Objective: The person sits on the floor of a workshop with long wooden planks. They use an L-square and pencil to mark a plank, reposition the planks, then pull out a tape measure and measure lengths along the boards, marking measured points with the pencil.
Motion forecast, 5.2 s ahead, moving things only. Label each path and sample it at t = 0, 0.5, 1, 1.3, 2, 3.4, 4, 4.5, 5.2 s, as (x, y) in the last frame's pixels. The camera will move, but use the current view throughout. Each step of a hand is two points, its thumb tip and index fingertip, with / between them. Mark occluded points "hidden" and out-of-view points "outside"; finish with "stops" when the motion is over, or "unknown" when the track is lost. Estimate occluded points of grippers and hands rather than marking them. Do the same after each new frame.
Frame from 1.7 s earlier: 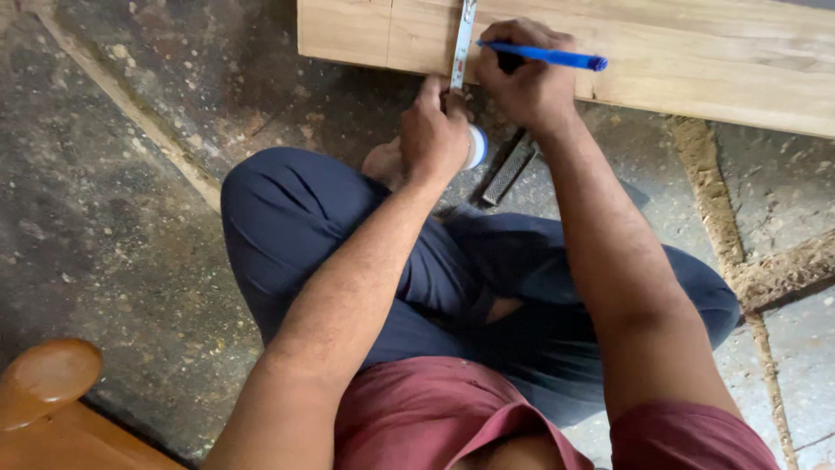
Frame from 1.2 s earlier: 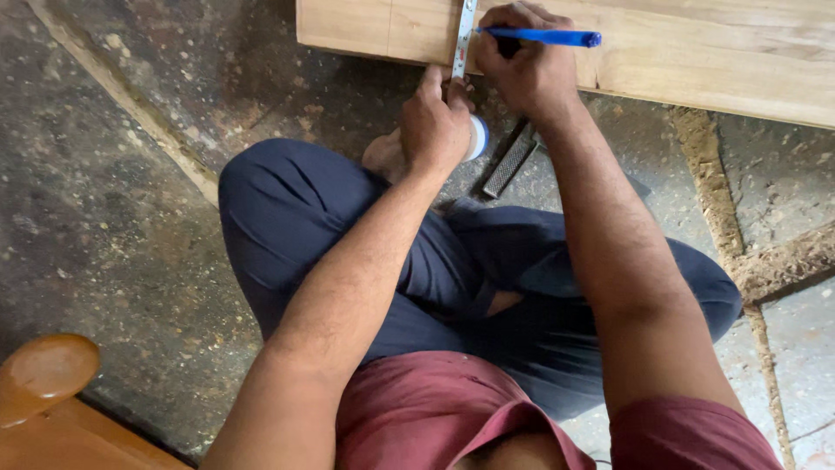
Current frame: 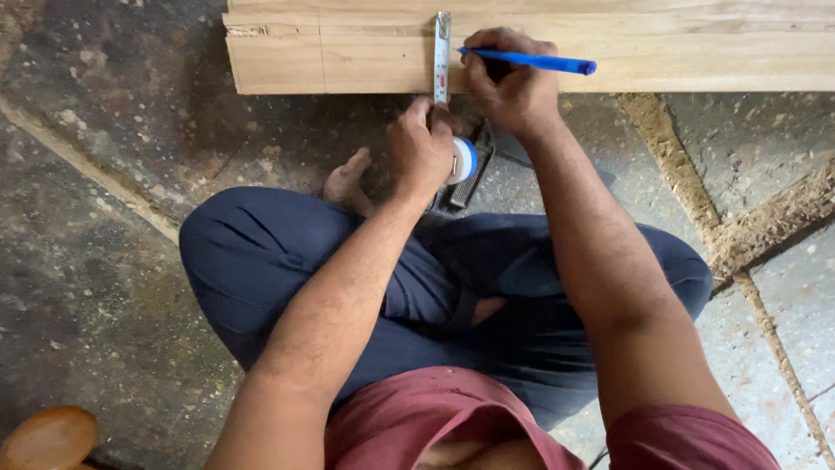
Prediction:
blue pen: (530, 60) (521, 64) (517, 64) (523, 56) (559, 49) (642, 43) (622, 83) (609, 73) (680, 29)
blue and white tape measure: (462, 158) (463, 157) (463, 157) (462, 154) (484, 156) (520, 154) (538, 164) (535, 164) (543, 156)
left hand: (443, 104)/(447, 114) (443, 102)/(448, 100) (442, 103)/(448, 108) (443, 100)/(450, 104) (467, 103)/(474, 105) (510, 105)/(517, 108) (525, 109)/(535, 108) (522, 111)/(531, 105) (542, 102)/(547, 101)
right hand: (472, 56)/(472, 46) (468, 61)/(467, 48) (465, 63)/(466, 50) (470, 60)/(471, 45) (496, 52)/(495, 46) (572, 38)/(573, 33) (559, 67)/(567, 62) (546, 65)/(556, 61) (640, 25)/(644, 21)

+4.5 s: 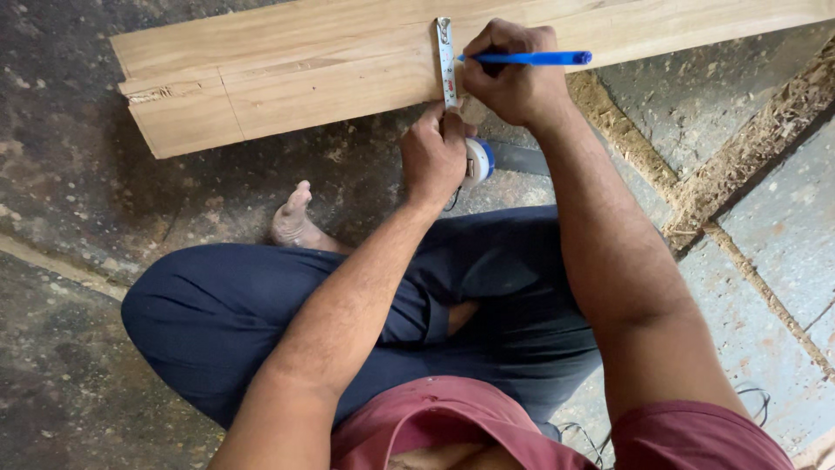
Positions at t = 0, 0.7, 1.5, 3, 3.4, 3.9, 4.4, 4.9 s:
blue pen: (527, 57) outside (531, 27) (558, 25) (554, 28) (596, 28) (640, 29) (688, 29)
blue and white tape measure: (478, 159) (487, 149) (489, 153) (532, 148) (534, 149) (527, 151) (395, 206) (425, 186)
long wooden plank: (476, 37) (476, 37) (476, 37) (476, 37) (476, 37) (476, 37) (476, 37) (524, 25)
left hand: (452, 111)/(462, 102) (472, 97)/(479, 93) (481, 100)/(488, 98) (524, 94)/(532, 94) (525, 97)/(531, 93) (525, 92)/(530, 88) (387, 158)/(399, 150) (419, 140)/(435, 142)
right hand: (465, 61)/(473, 55) (546, 3)/outside (497, 53)/(502, 36) (542, 34)/(548, 25) (539, 38)/(550, 24) (576, 11)/(567, 21) unknown

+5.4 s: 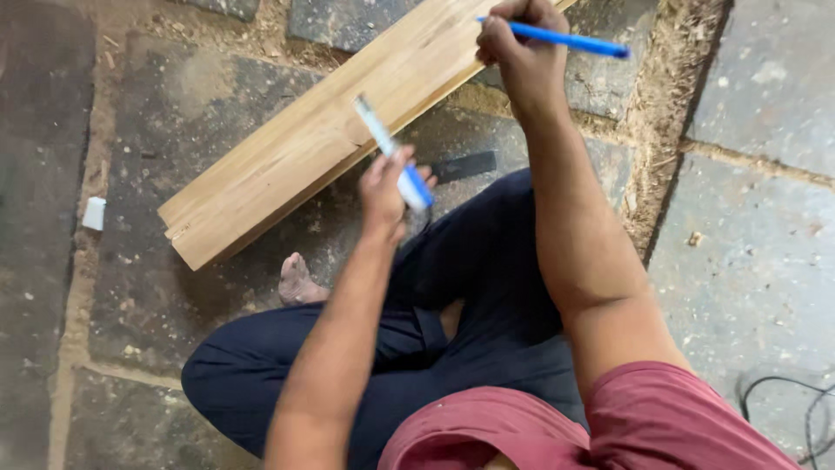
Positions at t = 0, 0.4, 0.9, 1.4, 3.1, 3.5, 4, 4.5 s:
blue pen: (556, 38) (519, 24) (487, 30) (477, 33) hidden hidden (509, 13) (504, 14)
blue and white tape measure: (415, 187) (465, 110) (469, 112) (473, 115) (494, 97) (504, 86) (498, 84) (495, 83)
left hand: (400, 153)/(410, 149) (448, 72)/(460, 72) (452, 77)/(462, 73) (449, 82)/(463, 83) (479, 54)/(484, 55) (491, 48)/(503, 45) (489, 49)/(503, 51) (487, 51)/(498, 52)
right hand: (491, 18)/(492, 22) (475, 15)/(473, 11) (451, 33)/(449, 39) (446, 47)/(445, 47) unknown

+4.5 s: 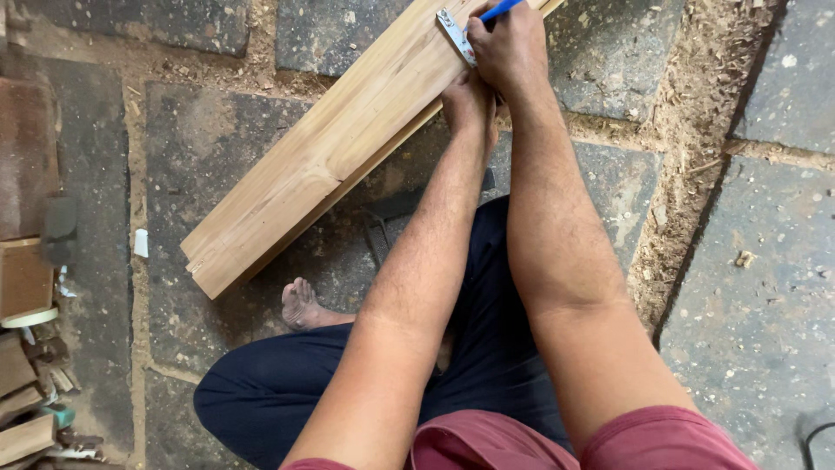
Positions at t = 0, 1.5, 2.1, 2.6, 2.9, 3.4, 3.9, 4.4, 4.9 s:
blue pen: (498, 9) (383, 108) (268, 200) (360, 224) (404, 97) (390, 78) (414, 79) (414, 73) (411, 72)
blue and white tape measure: (491, 91) (338, 280) (288, 264) (361, 242) (415, 214) (439, 170) stops
long wooden plank: (378, 102) (445, 44) (372, 122) (360, 124) stops
left hand: (477, 57)/(492, 55) (321, 249)/(340, 249) (262, 247)/(269, 229) (366, 223)/(330, 194) (410, 170)/(409, 164) (412, 137)/(423, 137) (410, 144)/(416, 139) stops
right hand: (471, 19)/(477, 17) (390, 144)/(354, 93) (291, 217)/(266, 199) (348, 238)/(357, 223) (393, 120)/(386, 107) (371, 56)/(378, 54) (390, 106)/(392, 95) stops

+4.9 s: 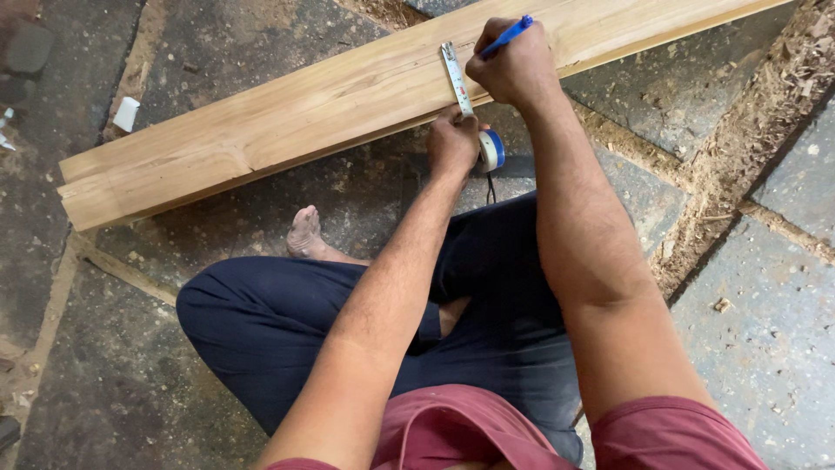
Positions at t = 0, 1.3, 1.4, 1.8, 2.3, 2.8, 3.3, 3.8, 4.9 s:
blue pen: (505, 38) (549, 19) (548, 20) (540, 22) (547, 9) (435, 83) (427, 180) (398, 185) (538, 137)
blue and white tape measure: (491, 150) (518, 143) (519, 144) (520, 143) (471, 137) (420, 161) (365, 186) hidden (451, 177)
long wooden plank: (417, 76) (417, 76) (417, 76) (417, 76) (417, 76) (510, 30) (412, 80) stops
left hand: (471, 114)/(477, 111) (506, 103)/(513, 98) (506, 104)/(513, 99) (505, 107)/(512, 101) (465, 95)/(470, 93) (397, 102)/(390, 85) (383, 187)/(380, 146) (402, 204)/(402, 185) (474, 158)/(433, 101)
right hand: (473, 61)/(482, 55) (513, 47)/(519, 40) (512, 48)/(519, 40) (507, 49)/(516, 42) outside (424, 67)/(416, 42) (424, 174)/(406, 150) (406, 191)/(407, 175) (495, 137)/(504, 123)

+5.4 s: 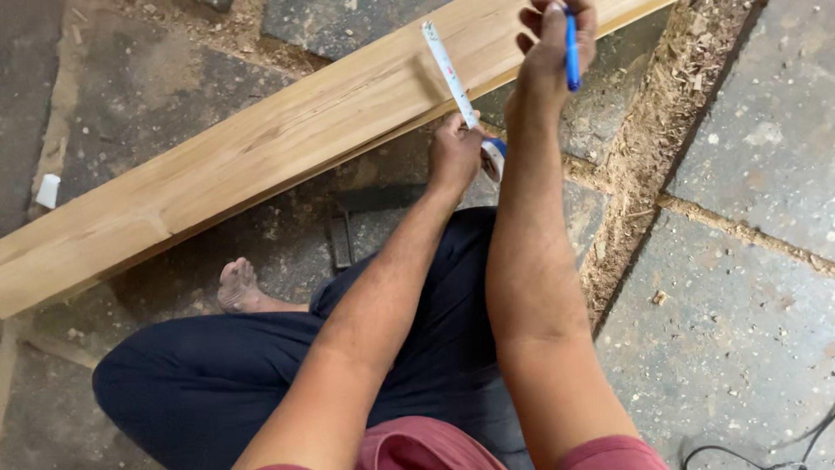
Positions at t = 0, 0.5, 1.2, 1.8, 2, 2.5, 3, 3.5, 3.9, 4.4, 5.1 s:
blue pen: (571, 50) (493, 59) (486, 58) (625, 18) (621, 14) (597, 21) (583, 29) (586, 28) (577, 24) (552, 40) (540, 40)
blue and white tape measure: (493, 157) (485, 177) (487, 174) (543, 139) (547, 116) (548, 105) (546, 106) (546, 105) (534, 154) (525, 164) (524, 163)
left hand: (478, 122)/(480, 110) (474, 141)/(475, 130) (474, 144)/(476, 129) (539, 98)/(544, 90) (553, 107)/(554, 94) (568, 100)/(544, 89) (563, 98)/(543, 90) (565, 101)/(539, 87) (515, 119)/(511, 106) (505, 135)/(504, 118) (506, 136)/(505, 117)
right hand: (559, 1)/outside (457, 62)/(460, 56) (459, 66)/(462, 59) outside outside (548, 18)/(552, 12) (541, 24)/(545, 16) (551, 22)/(554, 13) (524, 28)/(529, 24) (508, 49)/(511, 43) (501, 50)/(503, 45)

